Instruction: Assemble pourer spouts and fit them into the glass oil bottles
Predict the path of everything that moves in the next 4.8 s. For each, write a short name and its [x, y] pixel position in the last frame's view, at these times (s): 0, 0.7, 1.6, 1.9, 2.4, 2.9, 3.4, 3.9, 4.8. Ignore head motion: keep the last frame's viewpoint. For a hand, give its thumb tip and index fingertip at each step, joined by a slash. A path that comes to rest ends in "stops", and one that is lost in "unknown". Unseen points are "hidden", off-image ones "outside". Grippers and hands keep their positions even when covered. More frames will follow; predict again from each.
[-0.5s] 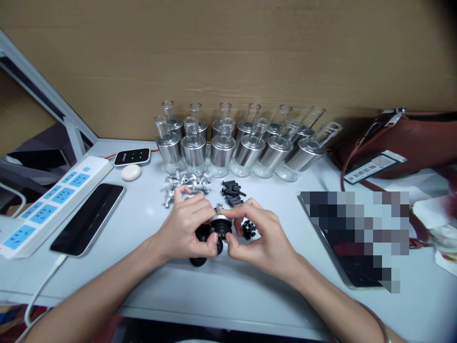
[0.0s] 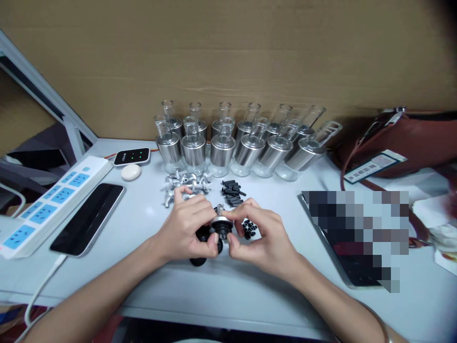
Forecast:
silver pourer spout with black stopper: [221, 222] [224, 208] [217, 210] [219, 211] [220, 213] [220, 213] [220, 212] [221, 213] [217, 223]
black spout flip lid: hidden hidden [239, 208] [239, 209] [240, 197] [235, 203] [231, 206] [230, 207] [230, 212]
left hand: [214, 229]/[207, 230] [220, 219]/[222, 204] [215, 219]/[221, 213] [212, 219]/[221, 216] [212, 217]/[222, 219] [211, 215]/[221, 216] [211, 216]/[220, 216] [211, 216]/[220, 218] [208, 224]/[215, 225]
right hand: [230, 231]/[225, 225] [230, 218]/[231, 210] [246, 207]/[243, 211] [246, 204]/[244, 210] [242, 198]/[246, 201] [235, 206]/[242, 208] [230, 211]/[237, 212] [228, 213]/[235, 214] [229, 216]/[218, 215]

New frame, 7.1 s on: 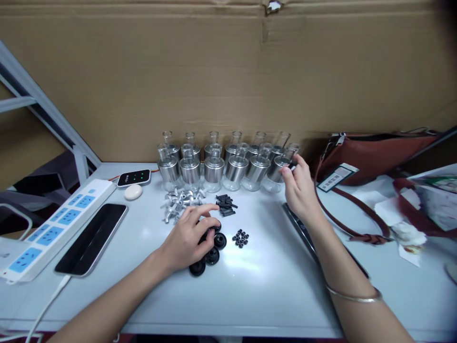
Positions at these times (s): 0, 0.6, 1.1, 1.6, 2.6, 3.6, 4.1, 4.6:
silver pourer spout with black stopper: [292, 167] [295, 174] [309, 181] [253, 203] [259, 190] [242, 192] stops
black spout flip lid: [305, 166] [300, 167] [324, 173] [257, 192] [272, 180] [245, 179] stops
glass oil bottle with steel sleeve: [278, 170] [280, 174] [275, 182] [230, 234] [234, 253] [231, 247] stops
left hand: [210, 227]/[218, 227] [210, 227]/[220, 229] [214, 231]/[221, 221] [232, 271]/[226, 218] [230, 290]/[245, 261] [228, 280]/[245, 262] [230, 293]/[247, 265] [231, 302]/[248, 262]
right hand: [285, 169]/[279, 175] [279, 174]/[289, 168] [278, 179]/[308, 179] [235, 226]/[254, 208] [264, 183]/[271, 180] [238, 218]/[247, 190] [241, 211]/[250, 191] [242, 209]/[248, 197]

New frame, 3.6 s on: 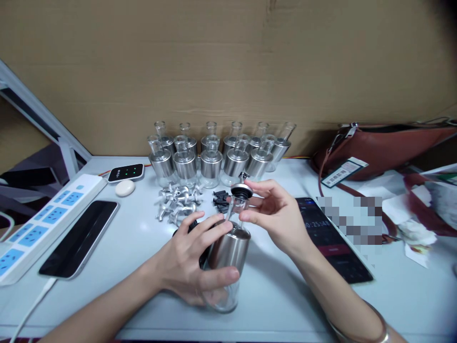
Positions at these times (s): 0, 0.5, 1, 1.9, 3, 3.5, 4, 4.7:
silver pourer spout with black stopper: [242, 191] [242, 191] [242, 194] [239, 197] [306, 157] [304, 154] [313, 147] [301, 139]
black spout flip lid: [245, 176] [246, 177] [247, 179] [244, 182] [320, 143] [314, 142] [323, 134] [309, 126]
glass oil bottle with steel sleeve: [228, 253] [229, 256] [227, 257] [227, 261] [284, 180] [282, 181] [287, 175] [280, 165]
left hand: [225, 285]/[244, 271] [226, 299]/[247, 276] [228, 308]/[247, 274] [231, 295]/[248, 282] [214, 249]/[217, 221] [211, 242]/[215, 215] [196, 218]/[198, 193] [185, 203]/[194, 191]
right hand: [237, 219]/[247, 187] [241, 211]/[250, 189] [241, 210]/[248, 196] [240, 208]/[246, 201] [298, 170]/[298, 158] [287, 170]/[306, 154] [289, 175]/[300, 160] [280, 175]/[284, 163]

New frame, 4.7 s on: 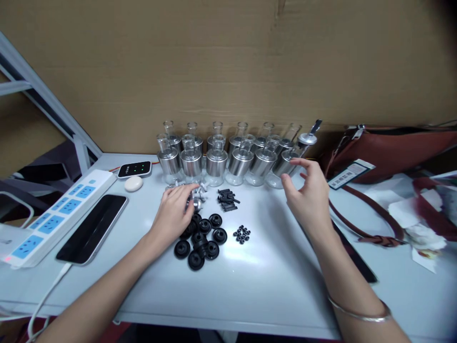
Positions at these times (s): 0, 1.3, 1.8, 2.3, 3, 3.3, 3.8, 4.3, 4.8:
silver pourer spout: hidden hidden hidden [213, 208] [221, 213] [220, 216] [220, 217] [220, 218] [222, 222]
left hand: [190, 199]/[199, 188] [196, 201]/[199, 194] [199, 206]/[198, 200] [214, 217]/[216, 202] [213, 220]/[220, 214] [221, 229]/[219, 215] [216, 225]/[219, 217] [216, 226]/[219, 218] [217, 230]/[221, 222]
right hand: [284, 175]/[288, 163] [269, 181]/[270, 170] [269, 181]/[268, 171] [247, 194]/[244, 189] [227, 217]/[225, 210] [227, 220]/[225, 216] [235, 232]/[236, 230] [235, 230]/[236, 233] [240, 207]/[236, 208]

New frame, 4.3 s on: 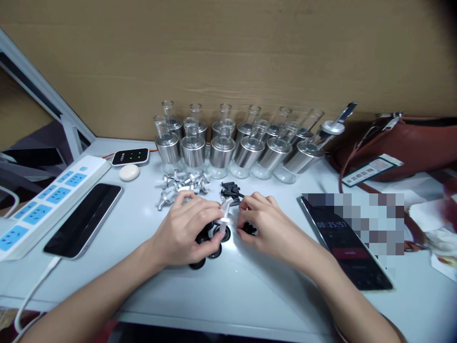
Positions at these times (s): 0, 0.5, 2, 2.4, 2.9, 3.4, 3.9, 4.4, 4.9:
silver pourer spout: [225, 217] [227, 221] [231, 228] [233, 227] [234, 229] [234, 229] [233, 226] [233, 223] [245, 209]
small black spout tip: hidden [243, 202] [242, 196] [246, 209] [246, 211] [246, 211] [245, 208] [243, 207] [257, 196]
left hand: [220, 225]/[224, 218] [221, 230]/[227, 222] [224, 238]/[231, 227] [226, 240]/[233, 228] [227, 243]/[233, 229] [228, 243]/[232, 228] [227, 238]/[233, 225] [225, 236]/[231, 220] [222, 234]/[227, 224]
right hand: [239, 227]/[241, 231] [249, 205]/[245, 206] [251, 203]/[248, 201] [242, 206]/[229, 211] [242, 207]/[230, 210] [242, 208]/[230, 211] [244, 197]/[231, 203] [233, 213]/[243, 220] [244, 200]/[247, 210]

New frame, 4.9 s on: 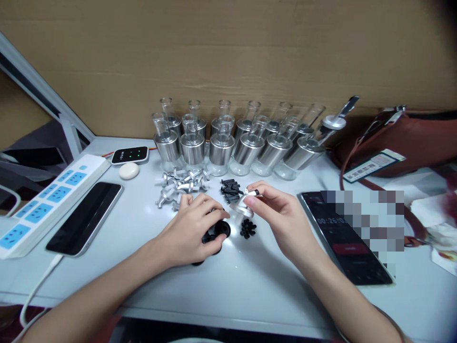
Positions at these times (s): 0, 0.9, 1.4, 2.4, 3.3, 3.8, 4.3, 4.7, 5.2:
silver pourer spout: [245, 206] [252, 199] [246, 208] [239, 200] [236, 202] [228, 203] [225, 202] [223, 203] [221, 204]
small black spout tip: [257, 192] [267, 188] [263, 190] [256, 195] [249, 194] hidden hidden hidden hidden
round black stopper: [222, 230] [229, 219] [230, 218] [224, 208] [228, 209] [222, 210] [222, 211] stops
left hand: [222, 231]/[227, 221] [219, 217]/[221, 225] [221, 221]/[223, 226] [210, 210]/[216, 211] [213, 215]/[219, 206] [211, 217]/[224, 199] [215, 217]/[224, 200] [219, 222]/[221, 200] [215, 222]/[218, 211]
right hand: [244, 197]/[247, 207] [255, 186]/[248, 195] [248, 193]/[245, 204] [242, 196]/[243, 198] [239, 198]/[243, 191] [233, 206]/[234, 204] [229, 219]/[225, 201] [232, 222]/[226, 202] [229, 225]/[223, 201]

